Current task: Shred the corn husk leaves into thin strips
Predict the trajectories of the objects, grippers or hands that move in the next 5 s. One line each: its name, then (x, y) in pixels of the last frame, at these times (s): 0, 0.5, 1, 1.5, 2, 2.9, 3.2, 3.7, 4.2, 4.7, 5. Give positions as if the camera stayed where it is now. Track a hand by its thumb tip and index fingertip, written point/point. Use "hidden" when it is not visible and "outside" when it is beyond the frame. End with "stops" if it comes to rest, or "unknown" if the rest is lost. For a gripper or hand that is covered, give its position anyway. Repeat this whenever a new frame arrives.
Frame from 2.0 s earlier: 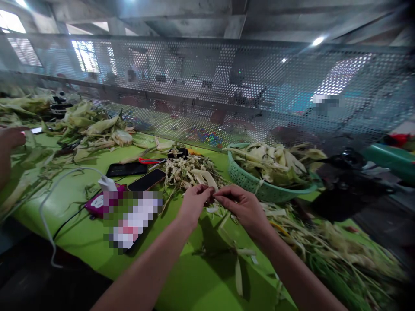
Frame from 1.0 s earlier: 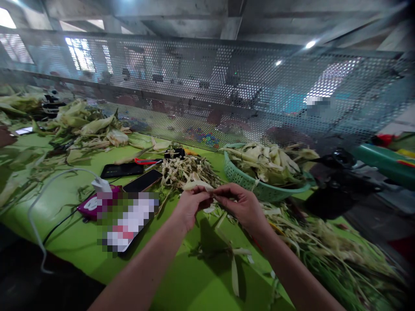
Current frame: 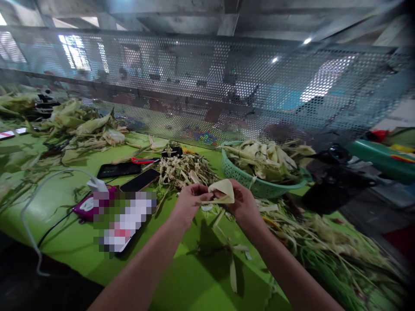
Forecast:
pale corn husk leaf: (222, 191) (201, 188) (216, 184) (213, 181) (219, 183) (207, 183) (216, 186) (208, 182) (213, 188) (209, 184) (207, 187)

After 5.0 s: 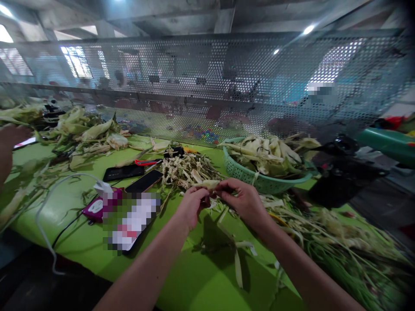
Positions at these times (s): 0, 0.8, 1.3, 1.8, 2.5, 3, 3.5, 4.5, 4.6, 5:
pale corn husk leaf: (209, 185) (211, 185) (209, 185) (212, 185) (220, 188) (209, 188) (213, 192) (212, 193) (210, 192) (214, 193)
left hand: (212, 194)/(210, 190) (212, 193)/(212, 188) (213, 191)/(213, 191) (218, 190)/(217, 189) (215, 196)/(213, 198) (208, 188)/(206, 190) (212, 193)/(212, 192) (211, 192)/(209, 195) (210, 192)/(206, 196) (216, 190)/(213, 193)

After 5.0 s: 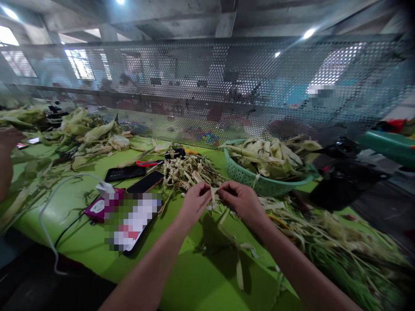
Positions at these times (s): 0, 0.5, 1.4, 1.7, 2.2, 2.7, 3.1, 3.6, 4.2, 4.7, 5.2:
pale corn husk leaf: (215, 194) (219, 194) (211, 185) (211, 185) (213, 186) (212, 184) (218, 185) (224, 198) (217, 192) (219, 196) (212, 195)
red and yellow handled scissors: hidden hidden hidden hidden hidden hidden hidden (260, 235) (260, 235) (259, 229) (263, 226)
left hand: (217, 192)/(214, 194) (216, 194)/(215, 195) (212, 193)/(212, 195) (211, 191)/(211, 195) (215, 193)/(213, 196) (217, 189)/(213, 195) (217, 191)/(218, 192) (214, 196)/(214, 183) (215, 191)/(214, 193) (211, 187)/(208, 190) (208, 185)/(205, 189)
right hand: (218, 190)/(218, 194) (217, 188)/(218, 192) (217, 192)/(216, 189) (216, 193)/(215, 193) (214, 197)/(214, 200) (213, 197)/(212, 199) (217, 193)/(216, 194) (216, 194)/(218, 194) (214, 190)/(216, 189) (272, 226)/(264, 219) (280, 234)/(260, 212)

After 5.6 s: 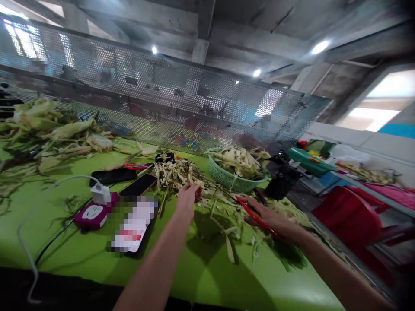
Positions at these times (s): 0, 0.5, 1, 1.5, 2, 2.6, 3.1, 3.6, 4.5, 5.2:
pale corn husk leaf: (204, 193) (204, 192) (209, 192) (210, 190) (222, 187) (220, 179) (223, 179) (222, 185) (213, 193) (212, 195)
red and yellow handled scissors: (248, 212) (233, 209) (231, 210) (233, 207) (241, 212) hidden hidden (247, 210) (245, 195) (231, 203)
left hand: (202, 184)/(198, 188) (201, 182)/(198, 186) (207, 185)/(202, 190) (206, 187)/(204, 190) (206, 184)/(204, 188) (212, 188)/(211, 188) (213, 187)/(210, 189) (215, 190)/(211, 190) (207, 180)/(202, 182) (209, 182)/(205, 184)
right hand: (242, 216)/(236, 197) (226, 211)/(222, 199) (222, 209)/(218, 199) (225, 207)/(220, 202) (240, 200)/(233, 197) (214, 188)/(214, 192) (219, 188)/(215, 188) (235, 188)/(230, 188) (241, 199)/(233, 188) (226, 207)/(215, 194)

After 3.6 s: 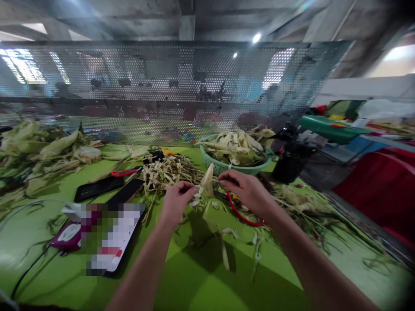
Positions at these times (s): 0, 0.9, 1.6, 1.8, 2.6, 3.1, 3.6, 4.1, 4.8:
pale corn husk leaf: (207, 181) (196, 192) (196, 195) (196, 195) (192, 192) (204, 187) (202, 188) (215, 184) (217, 185)
red and yellow handled scissors: (240, 207) (236, 189) (216, 202) (216, 203) (229, 192) (240, 200) stops
sprig of narrow green husk strips: (220, 235) (220, 235) (220, 235) (220, 235) (220, 235) (220, 235) (220, 235) (219, 238) (207, 214)
left hand: (199, 188)/(196, 189) (186, 179)/(185, 181) (190, 181)/(188, 184) (190, 181)/(188, 184) (184, 179)/(182, 180) (193, 182)/(191, 184) (202, 187)/(200, 187) (215, 226)/(218, 223) (217, 211)/(215, 203)
right hand: (223, 183)/(219, 183) (230, 194)/(224, 181) (211, 208)/(201, 192) (209, 206)/(199, 194) (227, 193)/(222, 185) (213, 183)/(207, 181) (204, 188)/(202, 188) (237, 175)/(239, 177) (231, 185)/(230, 183)

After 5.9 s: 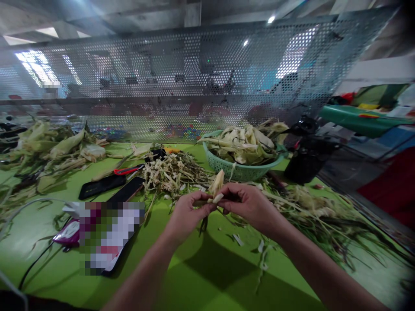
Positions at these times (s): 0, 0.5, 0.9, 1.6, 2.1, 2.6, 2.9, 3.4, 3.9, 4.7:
sprig of narrow green husk strips: (207, 210) (207, 211) (206, 209) (206, 206) (205, 201) (205, 206) (209, 214) (193, 214) (194, 213) (195, 210)
left hand: (220, 205)/(218, 203) (218, 202)/(217, 201) (216, 201)/(213, 201) (204, 192)/(200, 192) (203, 194)/(201, 195) (208, 194)/(208, 197) (219, 206)/(218, 208) (202, 195)/(199, 194) stops
right hand: (218, 202)/(217, 203) (220, 202)/(215, 206) (215, 199)/(215, 192) (207, 203)/(209, 200) (206, 208)/(206, 207) (213, 194)/(213, 195) (214, 197)/(217, 200) (309, 237)/(302, 235) (320, 275)/(311, 276) (277, 203)/(279, 204)

